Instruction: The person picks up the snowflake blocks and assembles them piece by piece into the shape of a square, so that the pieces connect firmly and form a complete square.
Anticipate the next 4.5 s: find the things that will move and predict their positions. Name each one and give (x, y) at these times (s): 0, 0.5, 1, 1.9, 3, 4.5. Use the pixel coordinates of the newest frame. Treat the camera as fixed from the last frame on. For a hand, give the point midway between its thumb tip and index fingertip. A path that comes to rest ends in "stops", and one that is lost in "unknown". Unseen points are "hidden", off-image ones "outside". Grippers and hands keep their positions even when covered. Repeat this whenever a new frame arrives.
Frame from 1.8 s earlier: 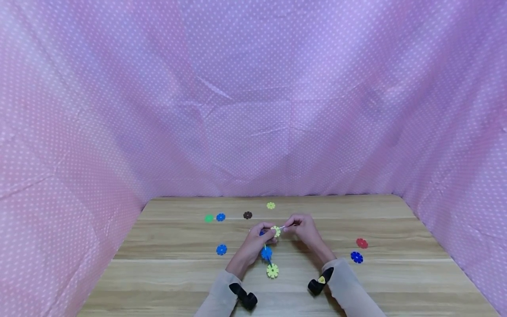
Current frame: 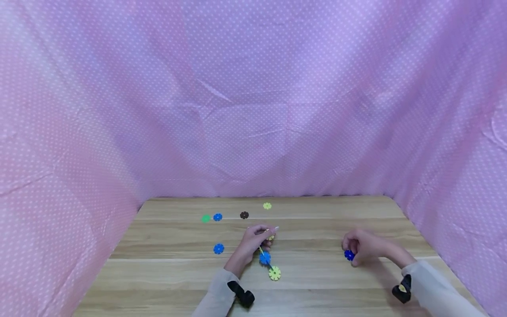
dark blue snowflake block: (349, 254) (343, 251) (325, 251) (297, 233) (281, 224) (281, 222)
right hand: (351, 261) (345, 258) (329, 255) (298, 234) (281, 224) (281, 222)

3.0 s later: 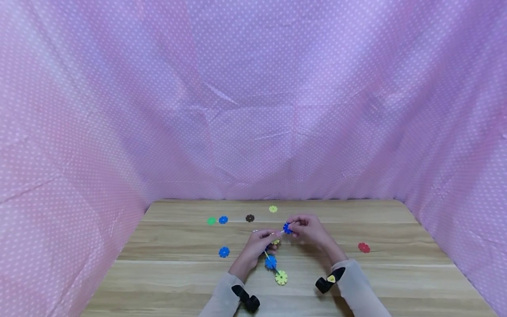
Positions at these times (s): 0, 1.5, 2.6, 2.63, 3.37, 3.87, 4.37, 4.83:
multicolored snowflake block assembly: (269, 258) (270, 256) (273, 257) (274, 258) (280, 263) stops
red snowflake block: (364, 247) (364, 247) (364, 247) (364, 247) (364, 247) (364, 245) (350, 242) (306, 230)
right hand: (287, 228) (287, 226) (284, 226) (284, 226) (326, 227) (365, 250) (351, 245) (307, 233)

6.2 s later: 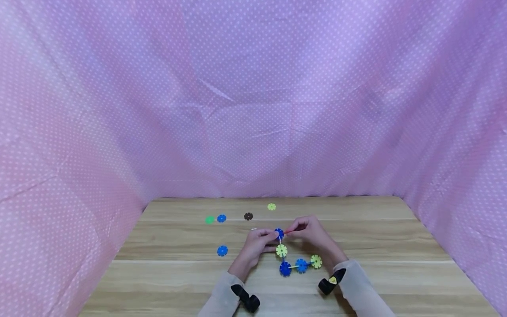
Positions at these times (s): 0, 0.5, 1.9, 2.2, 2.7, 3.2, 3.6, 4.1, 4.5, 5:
multicolored snowflake block assembly: (285, 269) (284, 268) (275, 267) stops
red snowflake block: (288, 232) (285, 232) (278, 232) stops
yellow snowflake block: (272, 207) (272, 207) (275, 210) (286, 216) (290, 223) (286, 228) (285, 229) stops
right hand: (285, 237) (282, 237) (275, 214) (283, 220) (287, 224) (284, 229) stops

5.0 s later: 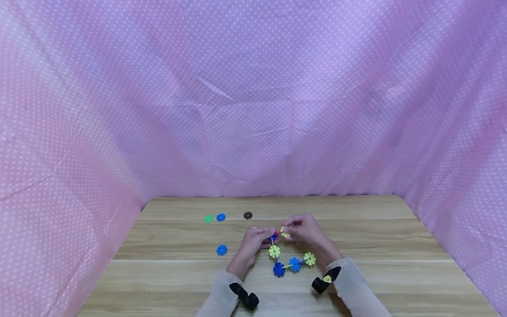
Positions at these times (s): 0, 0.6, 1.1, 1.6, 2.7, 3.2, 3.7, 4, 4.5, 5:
multicolored snowflake block assembly: (279, 269) (278, 273) (265, 283) (262, 283) (264, 271) (266, 269) (270, 267) (272, 266) (273, 271) (274, 273)
white snowflake block: (273, 242) (267, 247) (255, 256) (253, 256) (258, 245) (258, 245) (258, 243) (260, 243) (262, 245) (257, 251)
dark blue snowflake block: (273, 237) (267, 244) hidden hidden hidden hidden (255, 233) (256, 232) (260, 241) (256, 247)
yellow snowflake block: (284, 232) (279, 237) (268, 244) (267, 245) (271, 233) (271, 234) (271, 232) (271, 231) (272, 230) (267, 235)
white snowflake block: hidden hidden (255, 233) (253, 233) (280, 230) (278, 230) (278, 229) (278, 228) (276, 222) (272, 229)
left hand: (274, 233) (276, 237) (265, 245) (264, 246) (266, 234) (268, 231) (269, 231) (269, 230) (272, 230) (268, 234)
right hand: (282, 231) (276, 236) (267, 232) (252, 236) (279, 232) (278, 234) (277, 233) (277, 231) (275, 226) (267, 223)

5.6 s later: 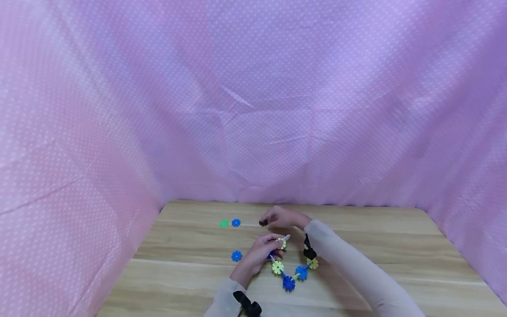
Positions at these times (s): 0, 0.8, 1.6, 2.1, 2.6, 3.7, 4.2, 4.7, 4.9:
brown snowflake block: (264, 222) (291, 228) (294, 229) (295, 231) (295, 231) (291, 232) stops
right hand: (264, 226) (290, 233) (294, 231) (294, 231) (294, 230) (290, 232) (291, 229) stops

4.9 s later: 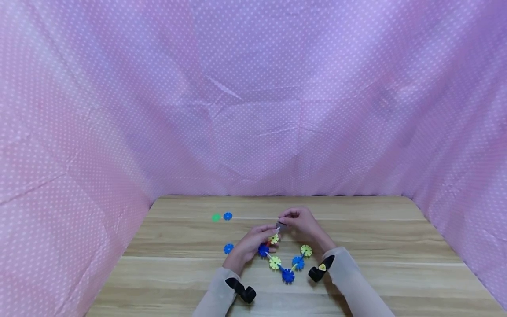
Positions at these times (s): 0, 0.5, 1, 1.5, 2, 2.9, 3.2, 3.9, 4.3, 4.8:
multicolored snowflake block assembly: (288, 276) (290, 272) (293, 275) (291, 282) (283, 284) (282, 283) (283, 283) (301, 277) (306, 276) (307, 276)
white snowflake block: (269, 256) (270, 255) (271, 263) (267, 272) (260, 274) (259, 272) (260, 273) (277, 271) (281, 271) (282, 270)
dark blue snowflake block: (263, 251) (264, 251) (263, 261) (260, 269) (252, 271) (252, 269) (253, 270) (268, 271) (273, 270) (273, 269)
red snowflake block: (269, 244) (269, 243) (268, 251) (266, 259) hidden hidden hidden hidden hidden hidden
yellow snowflake block: (274, 239) (273, 236) (272, 246) (269, 253) (261, 255) (261, 253) (261, 253) (272, 253) (276, 252) (278, 250)
white snowflake block: (277, 230) (275, 229) (275, 237) (272, 245) (264, 247) (264, 245) (264, 245) (272, 243) (277, 242) (280, 242)
brown snowflake block: (280, 224) (278, 223) (276, 230) (274, 238) (267, 240) (266, 238) (267, 238) (273, 236) (277, 235) (280, 234)
light blue snowflake block: (227, 216) (227, 216) (227, 216) (227, 216) (227, 216) (244, 217) (255, 219) (284, 231) (287, 234) (290, 234)
left hand: (277, 232) (274, 229) (273, 237) (270, 244) (264, 248) (262, 245) (262, 244) (271, 243) (274, 243) (277, 241)
right hand: (278, 221) (282, 223) (267, 221) (240, 219) (228, 218) (242, 221) (254, 220) (285, 233) (288, 237) (291, 237)

